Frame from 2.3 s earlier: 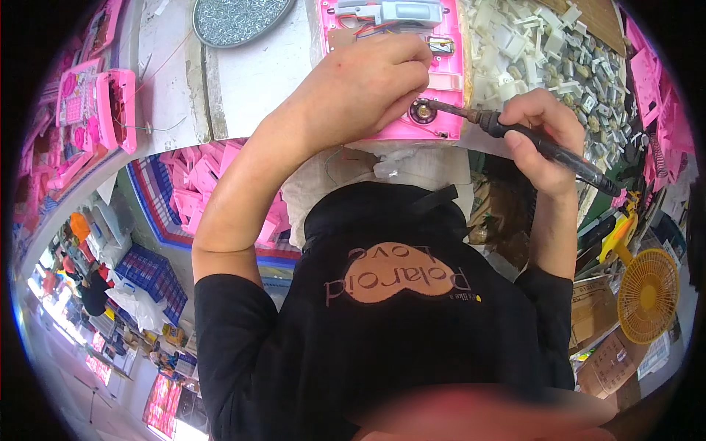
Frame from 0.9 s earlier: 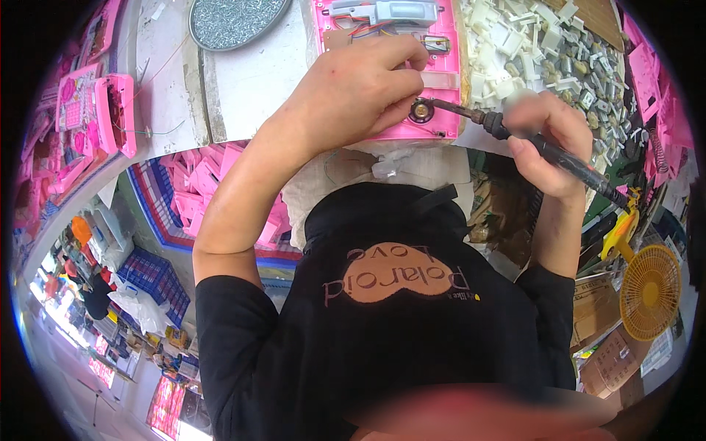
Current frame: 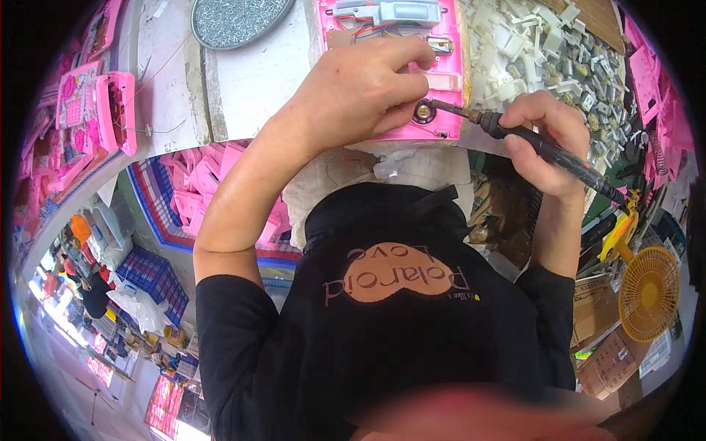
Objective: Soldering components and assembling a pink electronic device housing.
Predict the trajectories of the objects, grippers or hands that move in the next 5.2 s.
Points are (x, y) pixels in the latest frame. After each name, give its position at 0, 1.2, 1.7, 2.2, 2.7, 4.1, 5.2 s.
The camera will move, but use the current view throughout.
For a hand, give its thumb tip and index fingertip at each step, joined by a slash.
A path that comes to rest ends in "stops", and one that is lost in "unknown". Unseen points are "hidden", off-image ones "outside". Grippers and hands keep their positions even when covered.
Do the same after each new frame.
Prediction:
black soldering iron: (543, 147) (653, 246) (639, 245) (607, 243) stops
left hand: (409, 97)/(412, 91) (396, 96)/(407, 87) (367, 100)/(391, 83) (392, 101)/(416, 81) (424, 51)/(424, 41) (427, 8)/outside (370, 82)/(332, 18)
right hand: (507, 141)/(506, 120) (662, 241)/(659, 242) (642, 210)/(639, 190) (447, 46)/(467, 48) (450, 48)/(467, 51) unknown

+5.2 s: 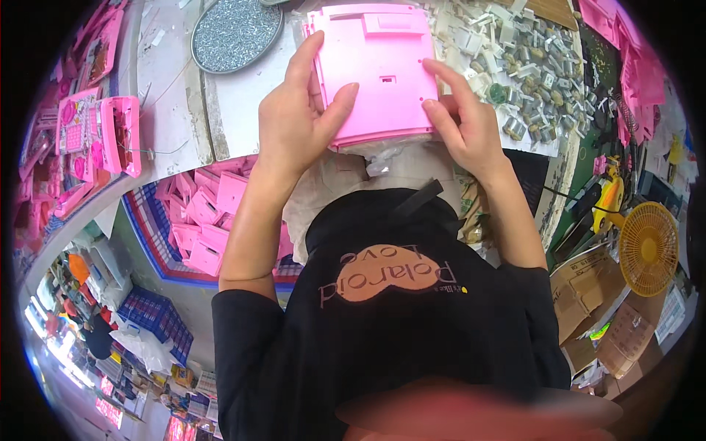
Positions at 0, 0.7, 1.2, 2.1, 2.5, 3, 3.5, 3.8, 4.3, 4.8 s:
left hand: (354, 93)/(316, 41) (262, 61)/(256, 47) (231, 38)/(230, 37) (324, 41)/(314, 43) (331, 41)/(321, 43) (335, 46)/(323, 42) (246, 42)/(235, 40) (234, 39)/(230, 37) (395, 99)/(393, 93) (411, 105)/(411, 98)
right hand: (425, 108)/(428, 66) (423, 95)/(421, 69) (257, 12)/(261, 6) (407, 11)/(417, 8) (405, 12)/(413, 11) outside outside (370, 2)/outside (429, 67)/(431, 59) (423, 66)/(427, 52)

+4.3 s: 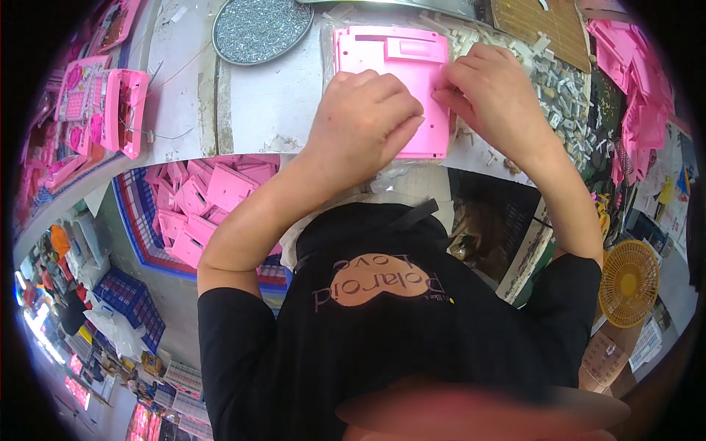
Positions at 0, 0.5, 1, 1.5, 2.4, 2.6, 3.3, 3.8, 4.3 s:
electric screwdriver: hidden hidden hidden hidden (580, 94) (602, 144) (569, 212) (564, 193) (572, 170)
left hand: (413, 120)/(413, 114) (425, 127)/(428, 121) (310, 47)/(301, 37) (319, 43)/(307, 48) (280, 20)/(268, 20) (269, 15)/(261, 20) (404, 117)/(393, 106) (404, 119)/(393, 112) (404, 121)/(391, 115)
right hand: (449, 93)/(452, 86) (444, 91)/(450, 79) (569, 39)/(565, 32) unknown

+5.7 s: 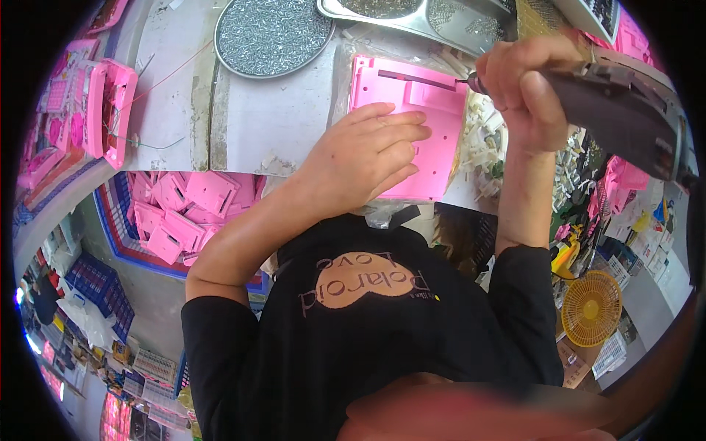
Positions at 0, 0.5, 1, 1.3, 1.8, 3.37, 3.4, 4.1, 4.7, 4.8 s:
electric screwdriver: (590, 101) (561, 229) (560, 59) (530, 36) (514, 69) (495, 302) (502, 301) (459, 340) (409, 343) (505, 329)
left hand: (411, 170)/(402, 160) (395, 151)/(390, 140) (381, 152)/(362, 150) (394, 166)/(374, 169) (388, 167)/(374, 164) (342, 127)/(336, 112) (345, 139)/(341, 125) (357, 184)/(370, 168) (364, 181)/(386, 158) (368, 176)/(394, 155)
right hand: (547, 89)/(532, 61) (553, 286)/(540, 209) (496, 32)/outside (399, 15)/(406, 26) (396, 80)/(397, 66) (443, 313)/(440, 240) (454, 321)/(444, 249) (422, 334)/(427, 276) (366, 282)/(375, 259) (469, 287)/(469, 245)

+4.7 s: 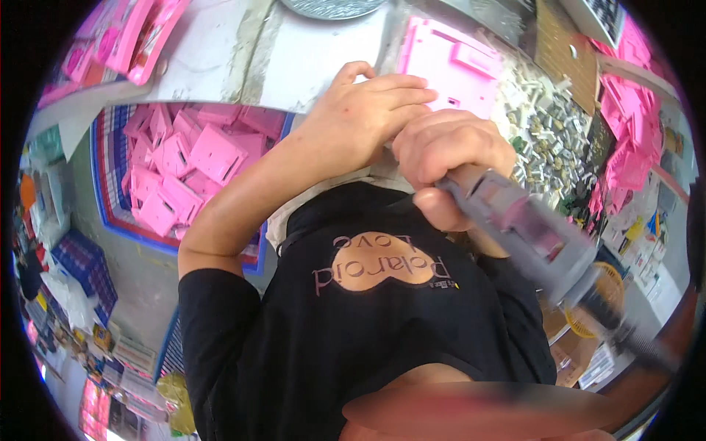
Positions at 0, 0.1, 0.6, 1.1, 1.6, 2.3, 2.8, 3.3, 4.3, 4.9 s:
pink housing with circuit board: (445, 90) (442, 91) (432, 91) (433, 90) (427, 95) hidden hidden hidden hidden hidden
pink back cover: (447, 85) (444, 87) (436, 88) (436, 86) (431, 89) hidden hidden hidden hidden hidden
electric screwdriver: (513, 220) (572, 209) (582, 135) (589, 126) (616, 177) (634, 134) (622, 105) (616, 43) stops
pink housing with circuit board: (122, 36) (122, 36) (122, 36) (122, 36) (122, 36) (122, 36) hidden hidden (434, 90) (434, 92)
left hand: (399, 132)/(424, 110) (405, 126)/(433, 107) (437, 116)/(468, 103) (439, 113)/(470, 102) (443, 55)/(454, 32) (199, 168)/(201, 164) unknown
right hand: (432, 192)/(443, 166) (535, 195)/(532, 151) (572, 118)/(566, 101) (575, 121)/(563, 98) (617, 199)/(622, 163) (633, 145)/(630, 94) (611, 131)/(642, 119) (444, 136)/(406, 90) (468, 94)/(476, 77) (470, 90)/(471, 85)

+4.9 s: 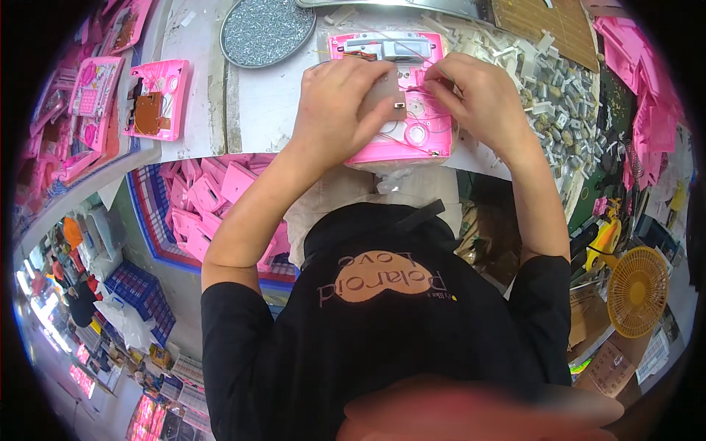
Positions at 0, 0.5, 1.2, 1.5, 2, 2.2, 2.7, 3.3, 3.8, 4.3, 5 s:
left hand: (393, 105)/(391, 74) (384, 105)/(390, 91) (406, 110)/(406, 87) (404, 133)/(415, 105) (340, 171)/(348, 160) (349, 189)/(349, 183) (347, 186)/(347, 169) (354, 171)/(355, 159) (350, 168)/(347, 156) (346, 166)/(349, 155) (349, 164)/(351, 152)
right hand: (432, 84)/(434, 78) (424, 84)/(416, 71) (457, 98)/(432, 70) (445, 197)/(434, 184) (388, 173)/(386, 132) (368, 172)/(358, 144) (364, 169)/(364, 152) unknown

